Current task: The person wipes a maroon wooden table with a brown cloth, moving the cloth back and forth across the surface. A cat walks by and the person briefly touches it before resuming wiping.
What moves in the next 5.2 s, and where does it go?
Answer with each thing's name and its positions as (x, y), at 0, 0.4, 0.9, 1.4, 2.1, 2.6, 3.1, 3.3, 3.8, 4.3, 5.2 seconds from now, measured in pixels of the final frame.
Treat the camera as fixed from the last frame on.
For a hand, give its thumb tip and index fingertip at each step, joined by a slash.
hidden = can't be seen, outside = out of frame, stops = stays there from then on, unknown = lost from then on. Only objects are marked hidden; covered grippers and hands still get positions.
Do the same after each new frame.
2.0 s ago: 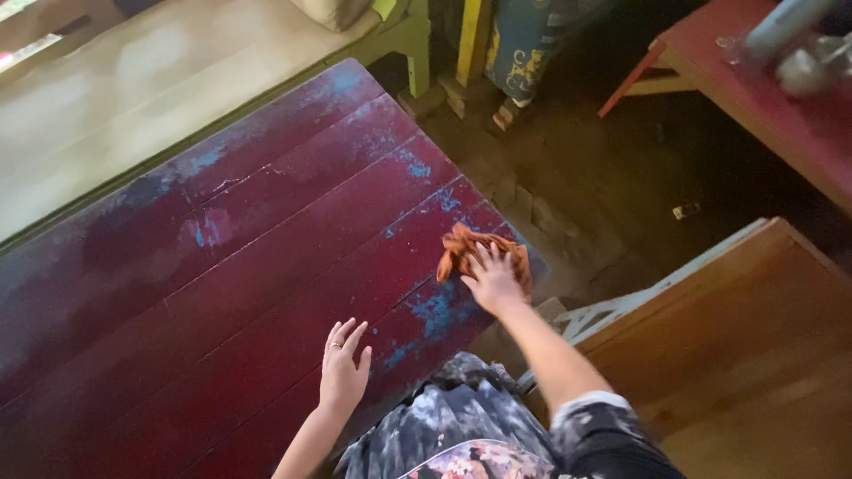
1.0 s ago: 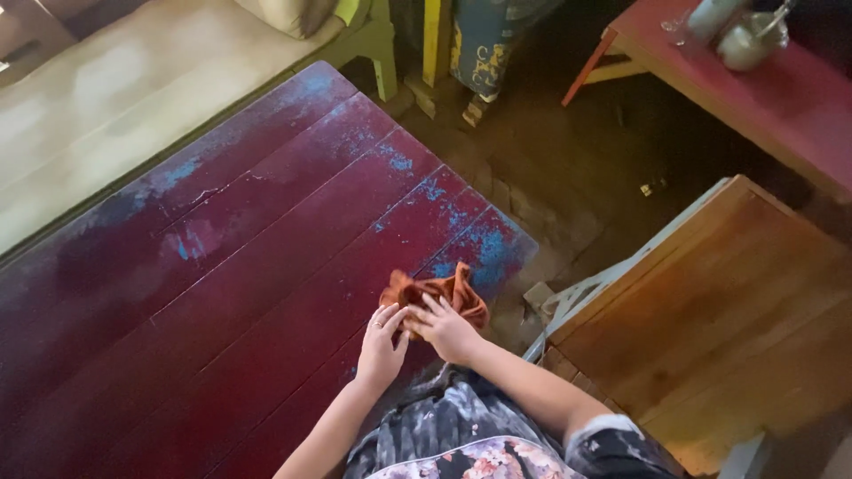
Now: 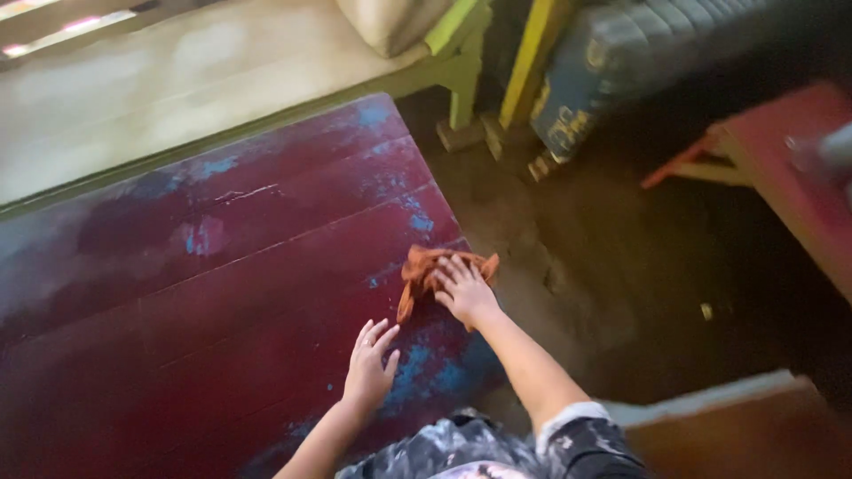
orange-brown cloth: (442, 271) (401, 303) (421, 226) (415, 230) (408, 226) (410, 297) (383, 289) (427, 304) (413, 292) (430, 266) (423, 332)
left hand: (396, 351)/(397, 326) (388, 339)/(385, 315) (384, 335)/(379, 313) (389, 323)/(384, 300) (366, 327)/(361, 306) (358, 330)/(353, 308) (375, 333)/(372, 311) (375, 335)/(371, 313) (394, 344)/(389, 320) (395, 351)/(392, 328) (395, 357)/(394, 332)
right hand: (431, 297)/(432, 272) (409, 346)/(397, 321) (393, 259)/(394, 240) (418, 226)/(415, 201) (411, 219)/(402, 201) (404, 321)/(383, 295) (370, 327)/(352, 290) (420, 338)/(402, 304) (392, 332)/(382, 291) (397, 287)/(411, 250) (433, 339)/(427, 313)

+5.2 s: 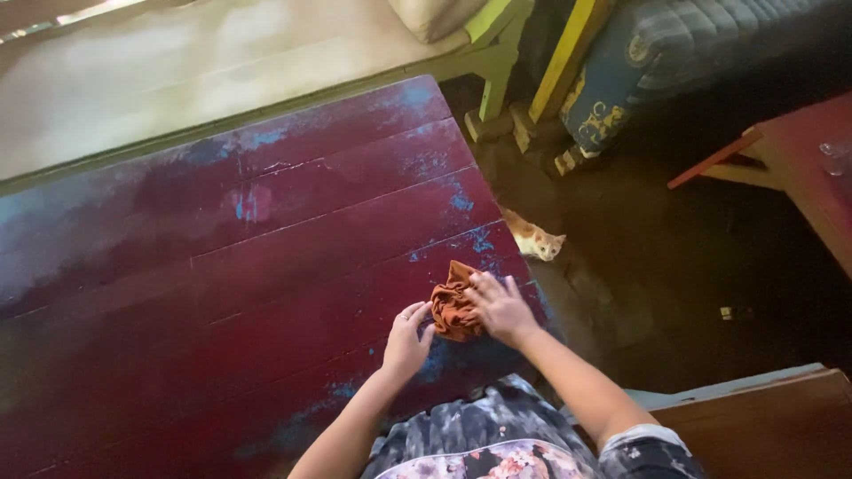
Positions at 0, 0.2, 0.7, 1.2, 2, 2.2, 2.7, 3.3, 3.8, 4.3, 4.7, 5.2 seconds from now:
orange-brown cloth: (458, 305) (461, 302) (453, 244) (468, 253) (426, 208) (440, 208) (456, 188) (433, 231) (470, 251) (441, 315) (422, 255) (467, 251)
left hand: (432, 327)/(431, 302) (428, 317)/(424, 301) (426, 253)/(401, 233) (484, 255)/(473, 237) (441, 205)/(415, 191) (471, 218)/(451, 200) (480, 187)/(462, 171) (425, 236)/(405, 219) (487, 291)/(466, 263) (405, 318)/(390, 299) (379, 325)/(368, 304) (401, 310)/(394, 289)
right hand: (467, 313)/(462, 288) (484, 297)/(477, 283) (491, 226)/(481, 206) (514, 231)/(505, 221) (524, 241)/(511, 228) (535, 243)/(523, 231) (537, 237)/(527, 226) (509, 228)/(497, 217) (482, 221)/(472, 212) (437, 335)/(413, 311) (412, 266)/(401, 236) (454, 264)/(451, 236)

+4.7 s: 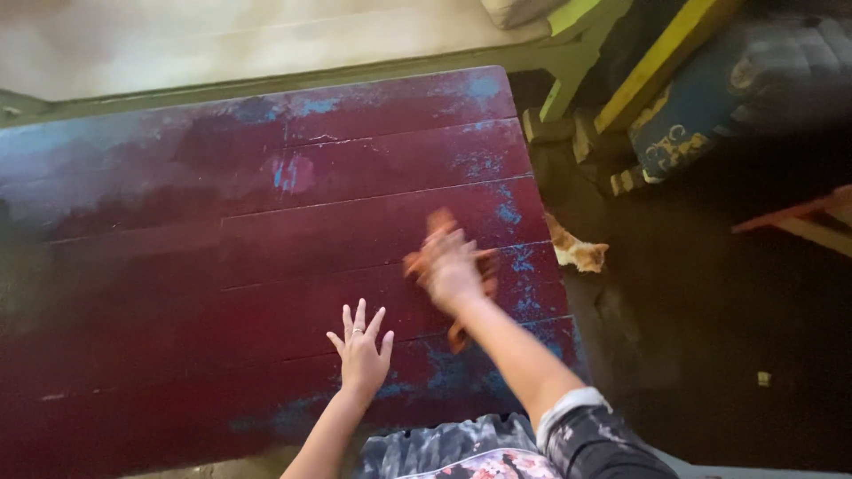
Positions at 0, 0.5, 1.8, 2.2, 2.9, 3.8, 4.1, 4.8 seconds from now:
orange-brown cloth: (450, 266) (499, 272) (485, 269) (480, 314) (516, 295) (489, 225) (468, 181) (497, 177)
left hand: (391, 333)/(385, 309) (417, 323)/(414, 299) (415, 327)/(411, 304) (461, 321)/(456, 298) (504, 314)/(494, 294) (532, 223)/(495, 216) (498, 179)/(474, 174) (525, 180)/(506, 168)
right hand: (437, 275)/(432, 242) (483, 283)/(485, 252) (487, 287)/(481, 263) (469, 350)/(451, 329) (524, 315)/(495, 303) (526, 207)/(512, 190) (562, 184)/(550, 168) (533, 176)/(517, 162)

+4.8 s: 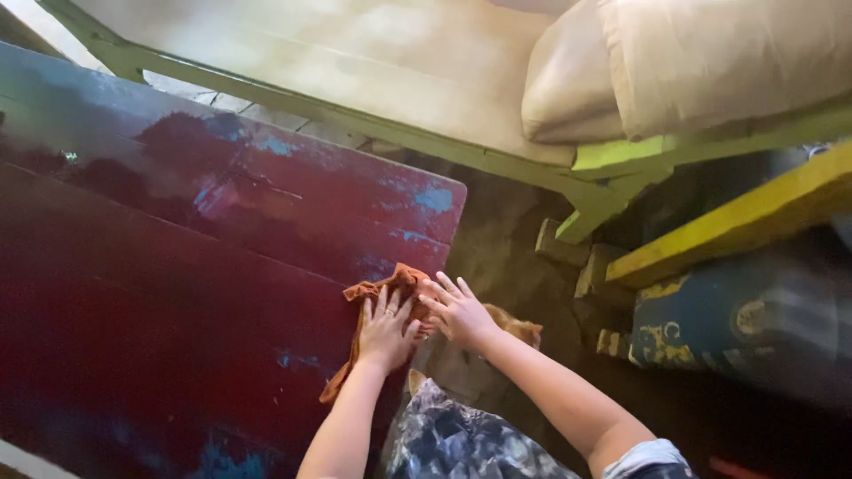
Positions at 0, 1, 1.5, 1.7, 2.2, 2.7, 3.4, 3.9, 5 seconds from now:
orange-brown cloth: (393, 303) (296, 180) (365, 167) (389, 187) (369, 174) (407, 196) (364, 185) (264, 159) (323, 219)
left hand: (417, 322)/(412, 297) (313, 190)/(295, 170) (405, 177)/(394, 152) (394, 188)/(399, 166) (409, 184)/(404, 160) (426, 230)/(414, 200) (391, 193)/(376, 174) (277, 149)/(248, 145) (373, 240)/(352, 215)
right hand: (429, 321)/(419, 299) (398, 242)/(389, 225) (413, 240)/(404, 224) (418, 245)/(409, 230) (440, 248)/(433, 232) (430, 208)/(432, 178) (397, 208)/(393, 202) (422, 188)/(413, 180) (400, 242)/(388, 223)

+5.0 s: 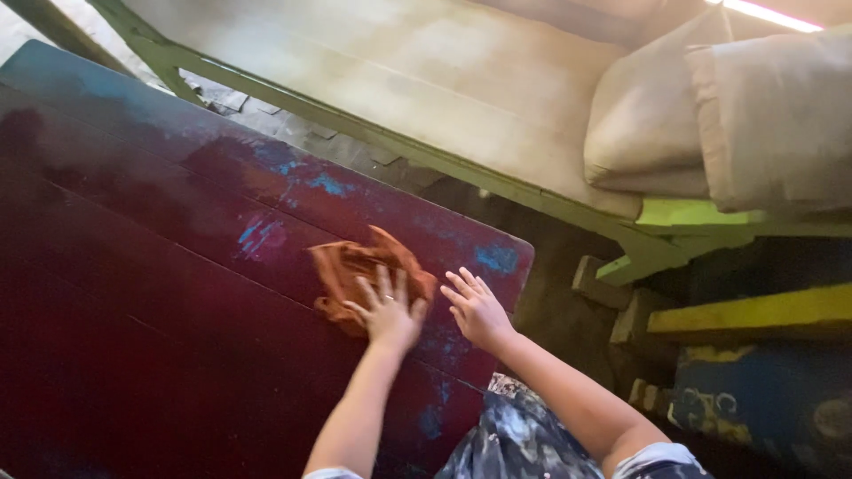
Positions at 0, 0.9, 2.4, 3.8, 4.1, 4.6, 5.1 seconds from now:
orange-brown cloth: (370, 277) (468, 290) (448, 339) (498, 242) (477, 287) (451, 338) (420, 446)
left hand: (422, 305)/(401, 274) (489, 329)/(478, 298) (424, 432)/(425, 401) (476, 356)/(467, 323) (468, 355)/(460, 324) (457, 428)/(453, 401) (375, 457)/(376, 430)
right hand: (452, 309)/(440, 288) (483, 301)/(487, 271) (435, 373)/(438, 343) (494, 259)/(516, 234) (463, 318)/(467, 302) (462, 374)/(464, 358) (430, 467)/(424, 458)

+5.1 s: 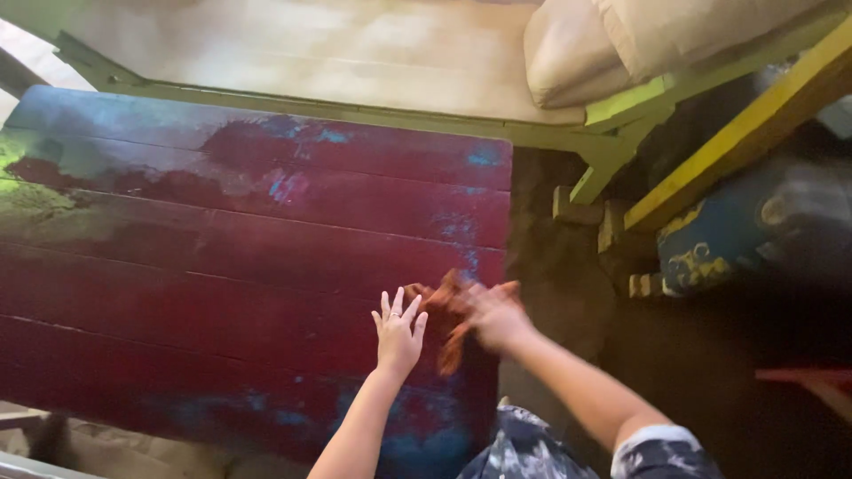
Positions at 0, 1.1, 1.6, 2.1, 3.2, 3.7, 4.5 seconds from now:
orange-brown cloth: (459, 309) (422, 317) (463, 298) (419, 315) (309, 306) (382, 272) (275, 234)
left hand: (425, 315)/(420, 297) (428, 355)/(427, 333) (427, 356)/(430, 333) (318, 348)/(327, 328) (273, 346)/(283, 326) (268, 329)/(277, 310) (152, 288)/(163, 270)
right hand: (472, 321)/(465, 318) (421, 356)/(411, 340) (452, 325)/(449, 306) (414, 339)/(411, 317) (278, 351)/(292, 320) (346, 286)/(367, 275) (238, 239)/(258, 239)

